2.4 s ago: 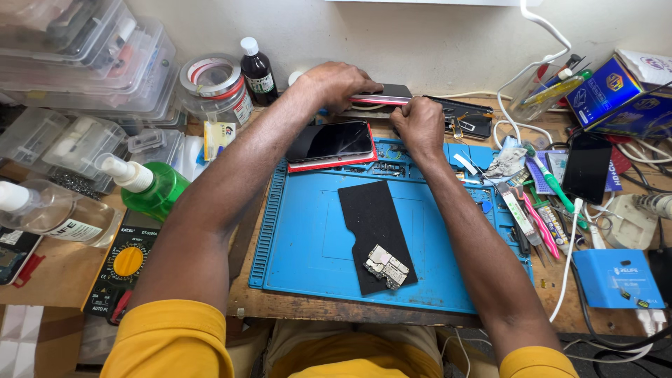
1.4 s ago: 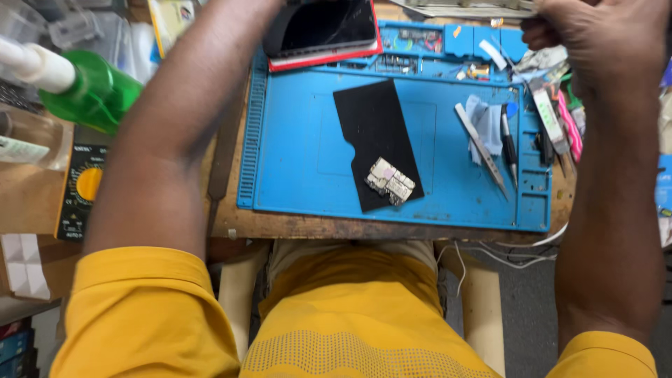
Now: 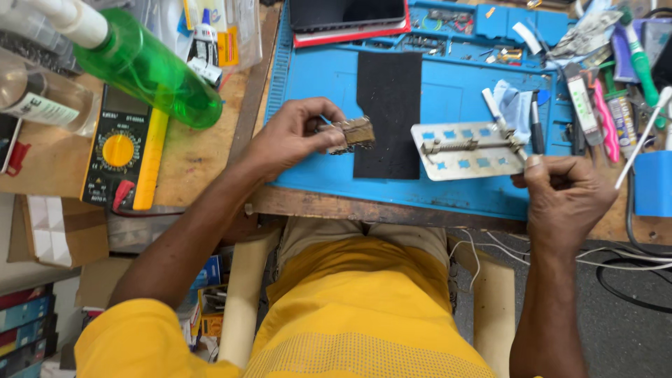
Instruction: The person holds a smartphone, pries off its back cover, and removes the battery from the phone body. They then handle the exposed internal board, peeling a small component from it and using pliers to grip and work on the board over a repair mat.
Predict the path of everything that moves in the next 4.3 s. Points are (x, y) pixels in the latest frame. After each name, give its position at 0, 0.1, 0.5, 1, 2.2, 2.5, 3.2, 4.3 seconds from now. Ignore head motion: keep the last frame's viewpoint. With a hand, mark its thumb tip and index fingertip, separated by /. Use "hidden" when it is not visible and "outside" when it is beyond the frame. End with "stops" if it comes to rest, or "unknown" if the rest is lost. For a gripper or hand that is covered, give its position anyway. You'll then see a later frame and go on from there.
small phone circuit board: (350, 134) (353, 122) (382, 108) (386, 125) (418, 3) (413, 43) (409, 65) (419, 59)
metal circuit board holder: (468, 150) (464, 156) (444, 164) (447, 162) (400, 152) stops
black notched sheet: (388, 116) (388, 116) (395, 114) (407, 125) (296, 55) stops
left hand: (344, 141)/(345, 129) (342, 128)/(343, 120) (377, 108)/(377, 102) (378, 119)/(381, 113) (412, 22)/(410, 16) (405, 41)/(409, 32) (407, 63)/(412, 47) (415, 82)/(418, 47)
right hand: (532, 161)/(532, 172) (526, 163)/(525, 174) (496, 180)/(502, 176) (489, 173)/(503, 149) (427, 29)/(431, 5) (430, 51)/(431, 23) (447, 45)/(446, 28) (429, 59)/(449, 24)

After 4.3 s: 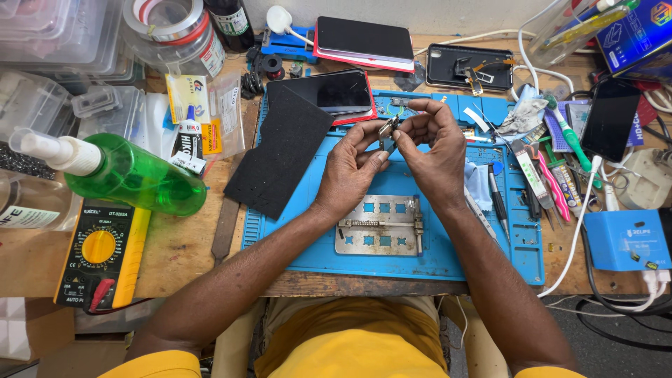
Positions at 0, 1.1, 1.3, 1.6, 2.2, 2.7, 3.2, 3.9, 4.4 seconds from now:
small phone circuit board: (387, 130) (380, 135) (378, 135) (380, 135) (378, 141) (382, 136) (382, 132) (381, 138) (379, 138)
left hand: (386, 154)/(385, 124) (380, 150)/(380, 127) (380, 148)/(379, 125) (379, 149)/(377, 125) (376, 148)/(377, 122) (379, 144)/(381, 124) (376, 143)/(376, 120) (379, 140)/(383, 121) (376, 136)/(386, 127)
right hand: (396, 134)/(410, 106) (391, 137)/(393, 115) (390, 135)/(393, 123) (389, 134)/(391, 126) (391, 132)/(393, 118) (395, 129)/(399, 113) (402, 129)/(403, 115) (393, 135)/(390, 127) (394, 136)/(382, 130)

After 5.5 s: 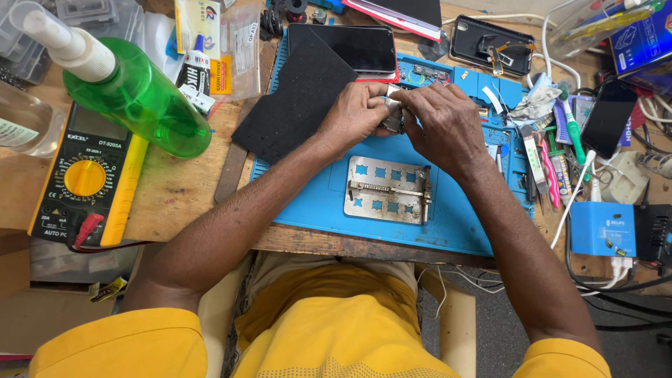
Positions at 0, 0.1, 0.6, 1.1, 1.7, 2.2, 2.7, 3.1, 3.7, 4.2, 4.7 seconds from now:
small phone circuit board: (393, 110) (394, 110) (394, 108) (385, 108) (394, 109) (405, 103) (399, 104) (389, 96) (385, 101) stops
left hand: (390, 106)/(398, 96) (389, 107)/(398, 96) (385, 108)/(397, 93) (385, 108)/(389, 88) (388, 101)/(390, 89) (375, 76)/(395, 82) (382, 93)/(381, 84) (376, 95)/(381, 73) (385, 102)/(387, 87) (391, 106)/(390, 93) (383, 103)/(384, 92)
right hand: (407, 107)/(398, 94) (405, 108)/(398, 95) (429, 92)/(436, 65) (495, 41)/(507, 20) (458, 47)/(460, 32) (413, 104)/(415, 94) (422, 92)/(421, 78) (412, 99)/(413, 84) (403, 101)/(403, 86) (401, 104)/(400, 93) (398, 107)/(393, 92)

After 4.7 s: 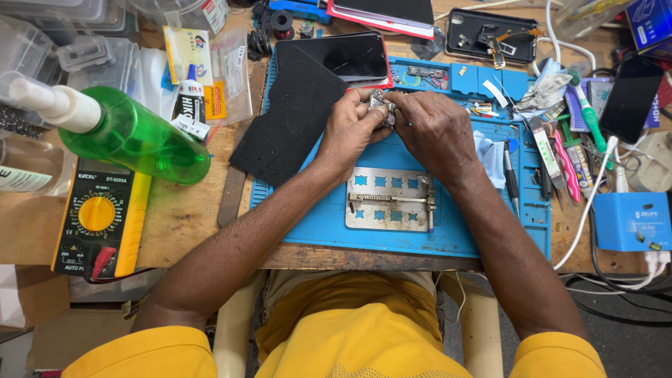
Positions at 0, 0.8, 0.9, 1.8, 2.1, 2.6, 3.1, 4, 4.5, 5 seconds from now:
small phone circuit board: (382, 108) (380, 106) (381, 107) (394, 117) (397, 121) (398, 122) (398, 101) (395, 96) (395, 100) (394, 103)
left hand: (382, 107)/(382, 95) (380, 107)/(383, 92) (380, 107)/(383, 93) (390, 109)/(399, 103) (392, 114)/(402, 105) (393, 118)/(405, 100) (382, 95)/(391, 81) (371, 90)/(384, 83) (368, 93)/(381, 89) (367, 97)/(381, 93)
right hand: (397, 110)/(390, 96) (396, 107)/(392, 98) (396, 108)/(391, 101) (415, 118)/(404, 106) (414, 123)/(398, 104) (429, 97)/(423, 60) (473, 34)/(472, 19) (417, 99)/(414, 91) (422, 97)/(414, 94) (422, 99)/(412, 97)

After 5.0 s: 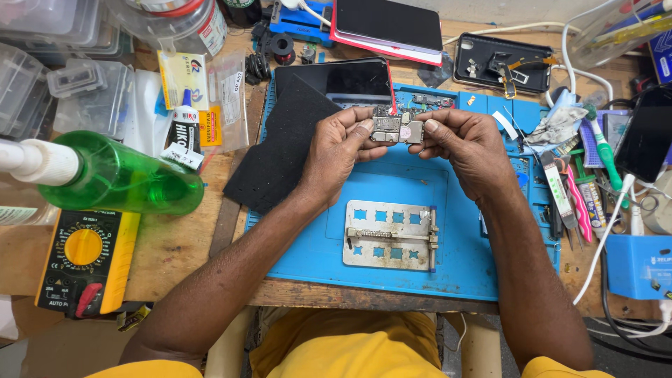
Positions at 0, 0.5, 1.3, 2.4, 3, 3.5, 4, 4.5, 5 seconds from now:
small phone circuit board: (398, 127) (398, 128) (398, 120) (380, 120) (378, 126) (378, 124) (383, 121) stops
small silver and yellow foil cover: hidden hidden (414, 128) (392, 133) (389, 138) (390, 138) (444, 113) (431, 169) (433, 171)
left hand: (370, 121)/(385, 116) (368, 121)/(383, 117) (389, 141)/(382, 92) (380, 127)/(374, 91) (380, 132)/(374, 99) (379, 130)/(375, 94) (372, 129)/(375, 89) stops
right hand: (428, 124)/(417, 120) (428, 125)/(417, 122) (428, 120)/(415, 118) (400, 145)/(400, 138) (399, 151)/(396, 145) (398, 146)/(399, 139) (448, 112)/(446, 111) (445, 167)/(446, 161) (425, 133)/(422, 119)

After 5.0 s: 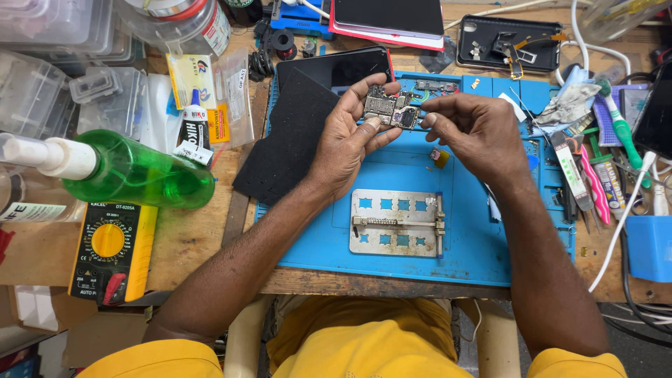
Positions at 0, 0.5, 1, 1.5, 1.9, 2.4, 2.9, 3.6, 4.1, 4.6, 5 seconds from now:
left hand: (380, 118)/(382, 77) (383, 120)/(385, 80) (389, 129)/(386, 81) stops
right hand: (431, 120)/(427, 106) (423, 123)/(421, 110) (427, 118)/(423, 109) (430, 116)/(425, 107) (430, 117)/(428, 108) (430, 117)/(427, 108) (429, 120)/(427, 110) (422, 133)/(422, 120) (429, 118)/(428, 109) stops

